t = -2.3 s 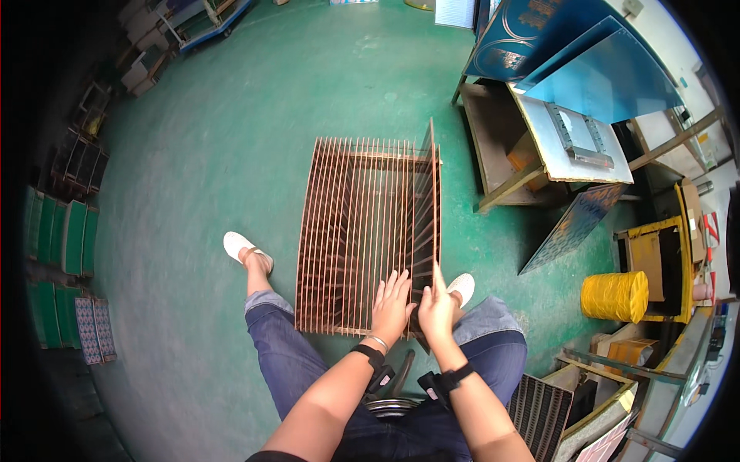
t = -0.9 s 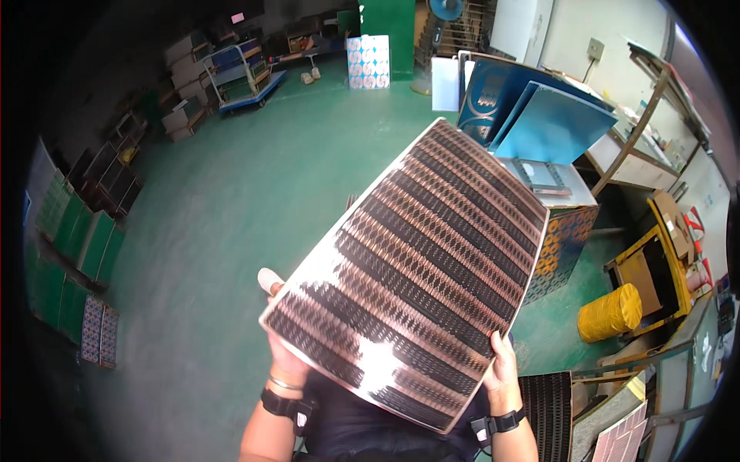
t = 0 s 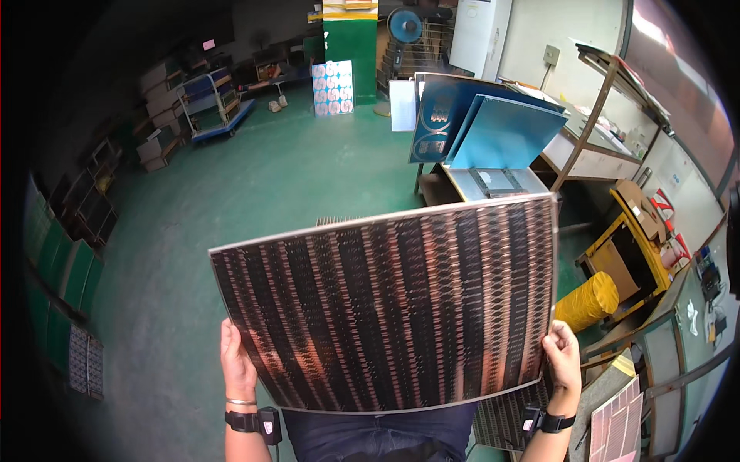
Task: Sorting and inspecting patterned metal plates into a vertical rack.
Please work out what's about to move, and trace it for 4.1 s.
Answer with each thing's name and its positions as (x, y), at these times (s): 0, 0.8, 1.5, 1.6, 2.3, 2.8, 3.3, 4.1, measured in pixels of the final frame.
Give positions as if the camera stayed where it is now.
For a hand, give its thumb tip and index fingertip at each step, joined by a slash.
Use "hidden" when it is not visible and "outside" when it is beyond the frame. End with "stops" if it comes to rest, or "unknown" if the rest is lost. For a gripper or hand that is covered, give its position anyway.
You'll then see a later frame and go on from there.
black and copper patterned plate: (393, 310) (443, 332) (431, 286) (424, 288) (434, 255) (480, 214) (410, 272) hidden
left hand: (230, 326)/(237, 315) (316, 332)/(330, 317) (300, 348)/(294, 314) (285, 344)/(278, 317) (267, 331)/(271, 318) (355, 330)/(363, 323) (342, 338)/(348, 335) (394, 330)/(386, 321)
right hand: (544, 337)/(546, 325) (567, 356)/(560, 341) (563, 355)/(560, 337) (554, 364)/(556, 339) (496, 367)/(493, 328) (484, 323)/(498, 302) (420, 312)/(426, 296) (416, 329)/(413, 311)

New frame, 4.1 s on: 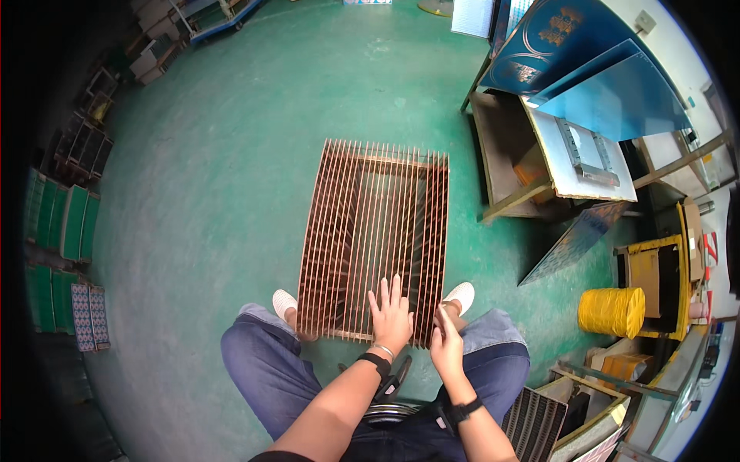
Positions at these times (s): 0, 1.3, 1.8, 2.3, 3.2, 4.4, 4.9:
black and copper patterned plate: hidden (480, 338) (405, 397) outside (459, 390) (460, 370) (593, 310)
left hand: (411, 314)/(403, 299) (285, 394)/(315, 371) (216, 379)/(222, 369) (202, 424)/(196, 413) (295, 449)/(287, 398) (208, 378)/(210, 354) (324, 361)/(358, 353)
right hand: (439, 329)/(441, 305) (505, 420)/(508, 391) (608, 417)/(602, 390) (611, 398)/(610, 388) (601, 411)/(602, 391) outside/(547, 435) outside/(429, 459)

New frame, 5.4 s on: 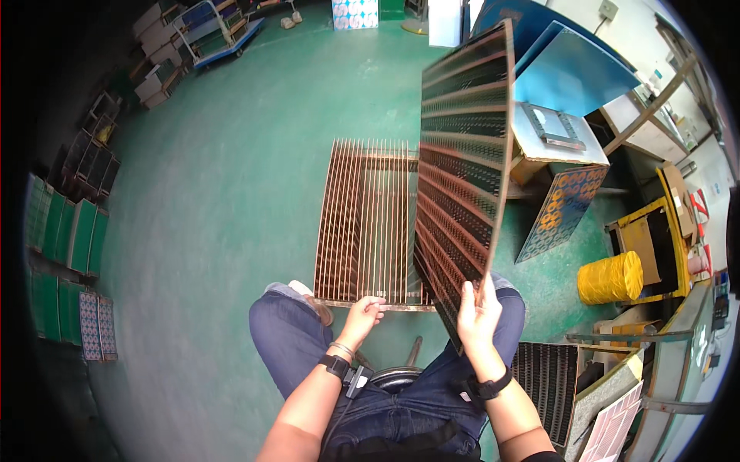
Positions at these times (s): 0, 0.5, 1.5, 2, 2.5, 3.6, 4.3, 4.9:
black and copper patterned plate: (462, 185) (433, 213) hidden hidden hidden hidden hidden hidden
black and copper patterned plate: hidden hidden hidden (363, 230) (450, 233) (418, 380) (468, 321) (458, 278)
left hand: (377, 305)/(384, 301) (385, 281)/(388, 279) (408, 280)/(407, 281) (260, 289)/(272, 282) (260, 306)/(301, 281) (221, 350)/(217, 337) (319, 326)/(331, 301) (282, 336)/(275, 301)
right hand: (466, 285)/(477, 267) (448, 260)/(452, 235) (451, 301)/(445, 285) (474, 303)/(470, 285) (515, 330)/(509, 301) (577, 355)/(576, 341) (585, 355)/(577, 335) (592, 351)/(593, 329)

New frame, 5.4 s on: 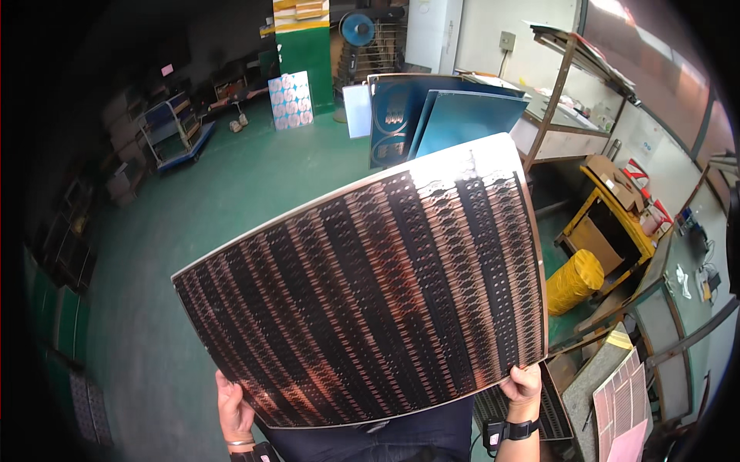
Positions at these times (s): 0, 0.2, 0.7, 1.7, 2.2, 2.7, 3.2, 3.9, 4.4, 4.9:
black and copper patterned plate: (370, 295) (369, 298) (434, 221) (366, 276) (364, 281) hidden hidden hidden hidden hidden
black and copper patterned plate: hidden hidden hidden hidden hidden hidden (295, 279) (371, 282) (345, 348) (376, 375)
left hand: (239, 386)/(226, 365) (238, 388)/(224, 368) (306, 355)/(319, 349) (352, 338)/(357, 333) (366, 345)/(362, 332) (365, 346)/(364, 347) (259, 324)/(258, 329) (256, 364)/(268, 352) (210, 388)/(213, 379) (225, 380)/(214, 361)
right hand: (515, 369)/(511, 334) (511, 372)/(506, 336) (406, 391)/(411, 360) (378, 316)/(381, 298) (368, 311)/(367, 290) (408, 353)/(403, 340) (397, 346)/(403, 325) (463, 339)/(454, 318) (516, 331)/(516, 323) (542, 329)/(538, 312)

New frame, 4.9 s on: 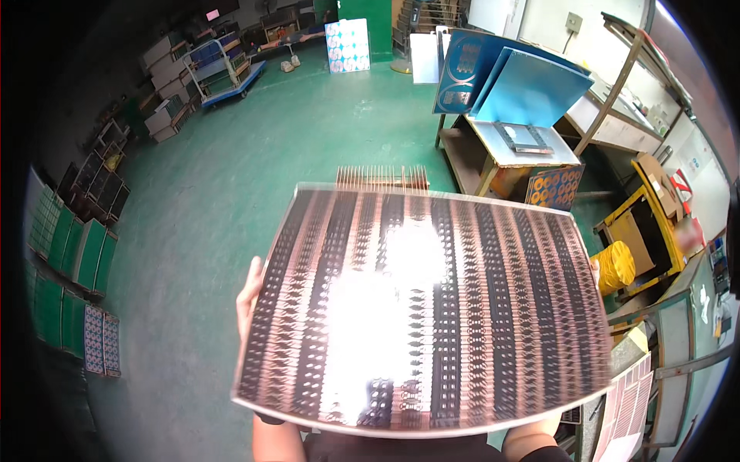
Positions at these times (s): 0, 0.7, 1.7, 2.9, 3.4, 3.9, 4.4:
black and copper patterned plate: (425, 306) (452, 273) (430, 226) (415, 217) (407, 216) hidden hidden
black and copper patterned plate: hidden hidden hidden hidden hidden (394, 214) (371, 222)
left hand: (265, 293)/(255, 273) (320, 294)/(333, 277) (264, 309)/(262, 291) (375, 283)/(379, 281) (403, 281)/(397, 276) (394, 268)/(393, 268) (268, 260)/(283, 248)
right hand: (580, 299)/(579, 281) (590, 310)/(575, 288) (555, 316)/(560, 279) (423, 265)/(429, 245) (411, 258)/(410, 237) (423, 301)/(420, 281) (469, 264)/(451, 257)

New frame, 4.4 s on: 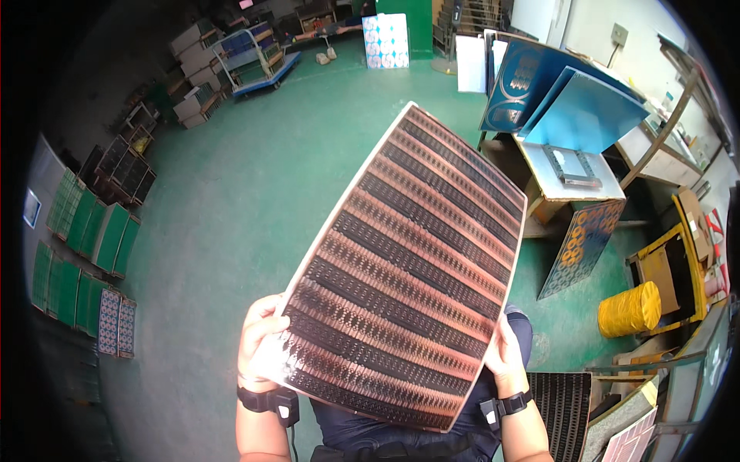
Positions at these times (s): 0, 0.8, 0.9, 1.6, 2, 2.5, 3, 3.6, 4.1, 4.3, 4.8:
black and copper patterned plate: (402, 271) (440, 237) (441, 243) (467, 321) (434, 294) (429, 196) (428, 199) (434, 197) (489, 194) (473, 217) (448, 250)
left hand: (284, 318)/(301, 300) (268, 299)/(285, 284) (264, 300)/(280, 283) (231, 261)/(237, 251) (267, 252)/(283, 235) (316, 256)/(324, 231) (305, 266)/(309, 246) (307, 270)/(309, 246) (369, 261)/(373, 253) (382, 297)/(387, 293) (407, 300)/(411, 297)
right hand: (502, 317)/(484, 304) (624, 313)/(614, 300) (628, 313)/(615, 299) (624, 314)/(626, 282) (600, 311)/(580, 295) (534, 329)/(533, 300) (521, 356)/(518, 345) (516, 362)/(515, 359) (520, 318)/(521, 306) (491, 308)/(495, 300) (458, 297)/(465, 277)

